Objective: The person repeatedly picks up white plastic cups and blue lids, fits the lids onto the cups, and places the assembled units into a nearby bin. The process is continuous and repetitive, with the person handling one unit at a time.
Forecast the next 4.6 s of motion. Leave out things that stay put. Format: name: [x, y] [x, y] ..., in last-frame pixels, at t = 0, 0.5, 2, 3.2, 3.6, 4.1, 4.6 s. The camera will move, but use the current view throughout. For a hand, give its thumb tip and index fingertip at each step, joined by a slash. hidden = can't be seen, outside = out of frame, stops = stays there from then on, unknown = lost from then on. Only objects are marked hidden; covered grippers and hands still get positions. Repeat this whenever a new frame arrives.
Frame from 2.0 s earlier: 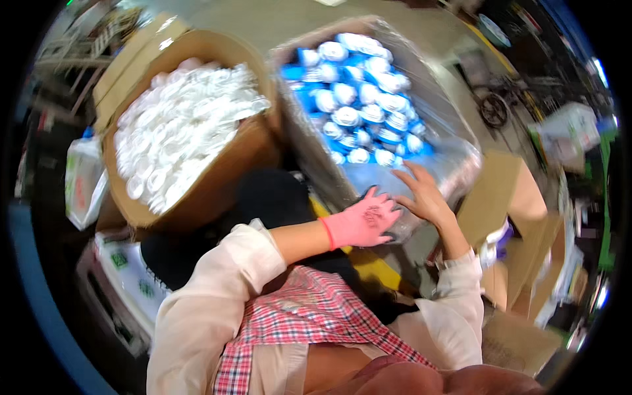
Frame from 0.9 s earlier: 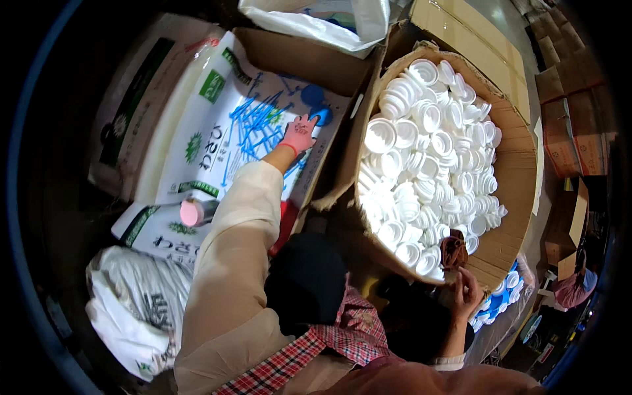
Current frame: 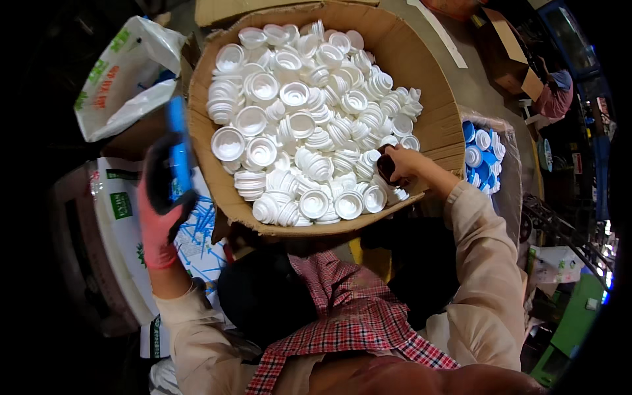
brown cloth: [387, 166] [405, 149] [457, 154] [425, 171] [426, 200] [419, 200] [409, 176]
blue lid: [181, 166] [334, 138] [292, 158] [334, 137] [392, 149] [373, 157] [360, 129]
blue lid: [177, 117] [328, 174] stops
left hand: [193, 196]/[171, 141] [298, 108]/[349, 101] [290, 156]/[285, 140] [315, 134]/[318, 125] [394, 145]/[383, 107] [365, 124]/[383, 128] [353, 122]/[332, 89]
right hand: [395, 177]/[392, 157] [410, 142]/[410, 139] [473, 132]/[471, 122] [416, 161]/[423, 144] [406, 193]/[421, 191] [406, 194]/[410, 193] [422, 151]/[429, 142]

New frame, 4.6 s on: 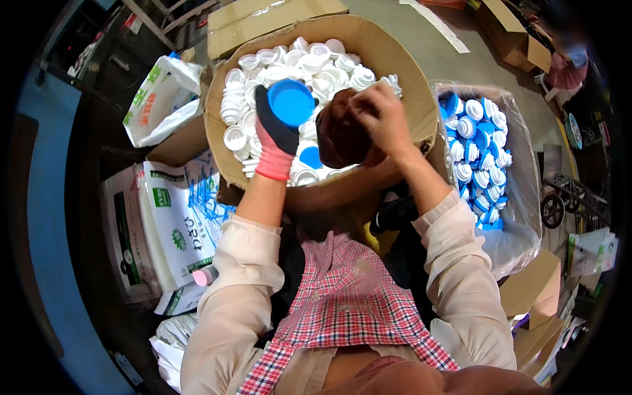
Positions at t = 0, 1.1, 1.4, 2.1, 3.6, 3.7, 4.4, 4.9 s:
brown cloth: [343, 130] [372, 142] stops
blue lid: [290, 103] [253, 111] [271, 104] [314, 117] [325, 134] [319, 126] [315, 122] [313, 112]
white plastic cup: hidden [300, 112] [339, 108] [355, 116] [347, 135] [361, 112] [328, 123] [328, 120]
left hand: [276, 97]/[276, 84] [214, 102]/[262, 81] [233, 96]/[275, 73] [276, 93]/[323, 82] [345, 147]/[339, 110] [339, 137]/[334, 103] [335, 139]/[326, 99] [329, 130]/[328, 97]
right hand: [357, 111]/[359, 103] [317, 115]/[315, 86] [362, 112]/[349, 83] [365, 108]/[349, 94] [364, 154]/[340, 106] [369, 135]/[362, 89] [329, 146]/[331, 108] [327, 148]/[333, 101]

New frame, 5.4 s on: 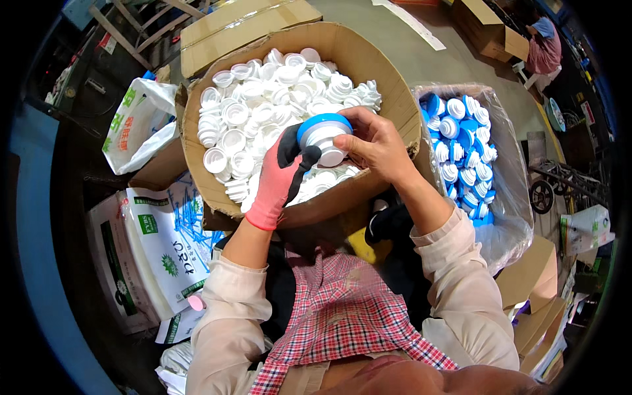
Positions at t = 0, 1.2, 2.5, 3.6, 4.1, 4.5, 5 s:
blue lid: [324, 125] [445, 210] hidden hidden hidden hidden hidden
blue lid: [300, 164] [300, 164] [275, 126] [261, 125] [302, 123] [305, 129] [308, 129]
white plastic cup: [327, 143] [442, 212] hidden hidden hidden hidden hidden
white plastic cup: hidden hidden hidden [343, 111] [352, 111] [320, 130] [312, 132]
left hand: [317, 149]/[311, 129] [307, 143]/[307, 135] [246, 131]/[245, 126] [214, 120]/[258, 102] [277, 118]/[298, 98] [317, 140]/[308, 108] [320, 151]/[301, 111]
right hand: [336, 140]/[333, 121] [448, 206]/[453, 206] [283, 118]/[276, 105] [368, 103]/[352, 85] [357, 129]/[357, 89] [321, 155]/[325, 113] [315, 157]/[314, 118]

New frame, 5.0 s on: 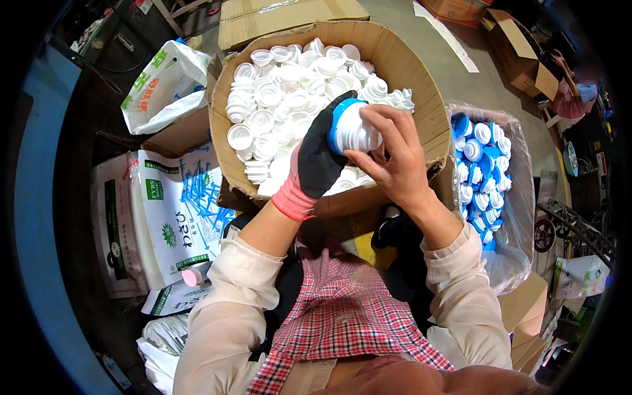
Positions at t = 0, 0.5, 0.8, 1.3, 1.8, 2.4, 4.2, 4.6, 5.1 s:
brown cloth: [379, 156] [379, 156] [379, 156] [379, 156] [379, 156] [379, 156] [373, 158] [376, 127] [351, 145]
blue lid: [341, 124] [355, 125] [356, 125] [374, 135] [480, 238] hidden hidden hidden hidden
blue lid: hidden hidden hidden hidden hidden [218, 132] [302, 107] [324, 111] [339, 122]
white plastic cup: [359, 128] [363, 142] [363, 143] [380, 142] [478, 240] hidden hidden hidden hidden
left hand: [360, 149]/[350, 104] [361, 150]/[364, 113] [359, 142]/[364, 115] [378, 163]/[373, 113] [330, 127]/[346, 118] [181, 164]/[187, 161] [280, 91]/[319, 90] [306, 101]/[320, 97] [349, 129]/[345, 96]
right hand: [355, 154]/[365, 114] [376, 131]/[368, 116] [376, 127]/[367, 118] [404, 139]/[392, 129] [475, 232]/[477, 229] [418, 181]/[415, 173] [390, 159]/[387, 150] [391, 115]/[387, 106] [353, 150]/[352, 143]

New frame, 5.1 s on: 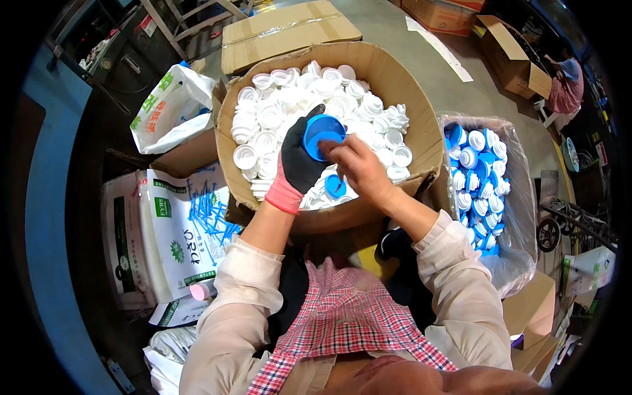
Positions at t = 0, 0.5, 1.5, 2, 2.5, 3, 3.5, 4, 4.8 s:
brown cloth: [336, 156] [339, 170] [345, 176] [321, 188] [337, 169] [324, 196] stops
blue lid: [324, 137] [327, 151] [272, 169] stops
blue lid: [335, 186] [327, 180] [313, 170] [310, 146] [323, 160] [283, 138] [270, 135] [306, 149] [328, 153]
white plastic cup: hidden hidden hidden hidden hidden hidden [401, 164] [344, 143] [343, 155]
left hand: [331, 142]/[325, 112] [341, 157]/[335, 128] [308, 148]/[298, 133] [293, 128]/[322, 135] [326, 142]/[335, 132] [251, 123]/[294, 116] [240, 120]/[284, 106] [281, 131]/[311, 121] [348, 165]/[341, 134]
right hand: [338, 161]/[336, 154] [342, 143]/[333, 133] [330, 166]/[325, 164] [313, 178]/[310, 167] [335, 153]/[332, 142] [361, 153]/[361, 145] [404, 153]/[407, 148] [350, 166]/[359, 139] [348, 176]/[342, 140]

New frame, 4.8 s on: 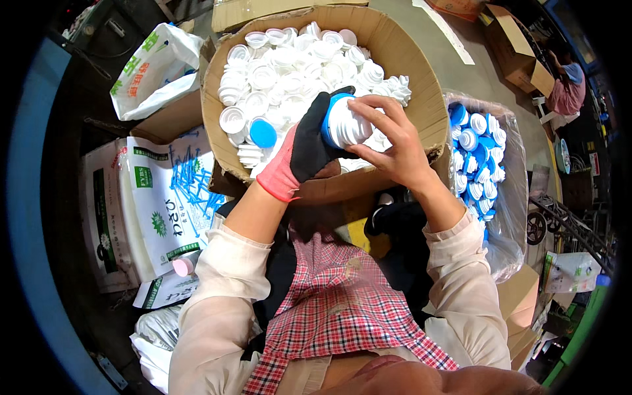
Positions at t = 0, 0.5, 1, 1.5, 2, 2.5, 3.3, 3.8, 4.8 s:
blue lid: [334, 118] [341, 102] [343, 100] [346, 97] [342, 103] [334, 103] [348, 94] [348, 96] [348, 107]
white plastic cup: [351, 122] [349, 117] [345, 116] [348, 114] [342, 118] [335, 117] [353, 108] [352, 111] [358, 111]
left hand: [355, 135]/[349, 99] [347, 126]/[342, 101] [328, 124]/[323, 99] [336, 109]/[342, 97] [354, 123]/[334, 107] [345, 125]/[321, 102] [343, 128]/[334, 95] [333, 129]/[327, 100] [329, 103]/[340, 105]
right hand: [354, 146]/[352, 106] [356, 148]/[366, 85] [346, 138]/[358, 93] [371, 102]/[365, 98] [361, 102]/[353, 104] [357, 101]/[347, 100] [359, 121]/[364, 80] [361, 128]/[359, 88] [374, 88]/[361, 85]

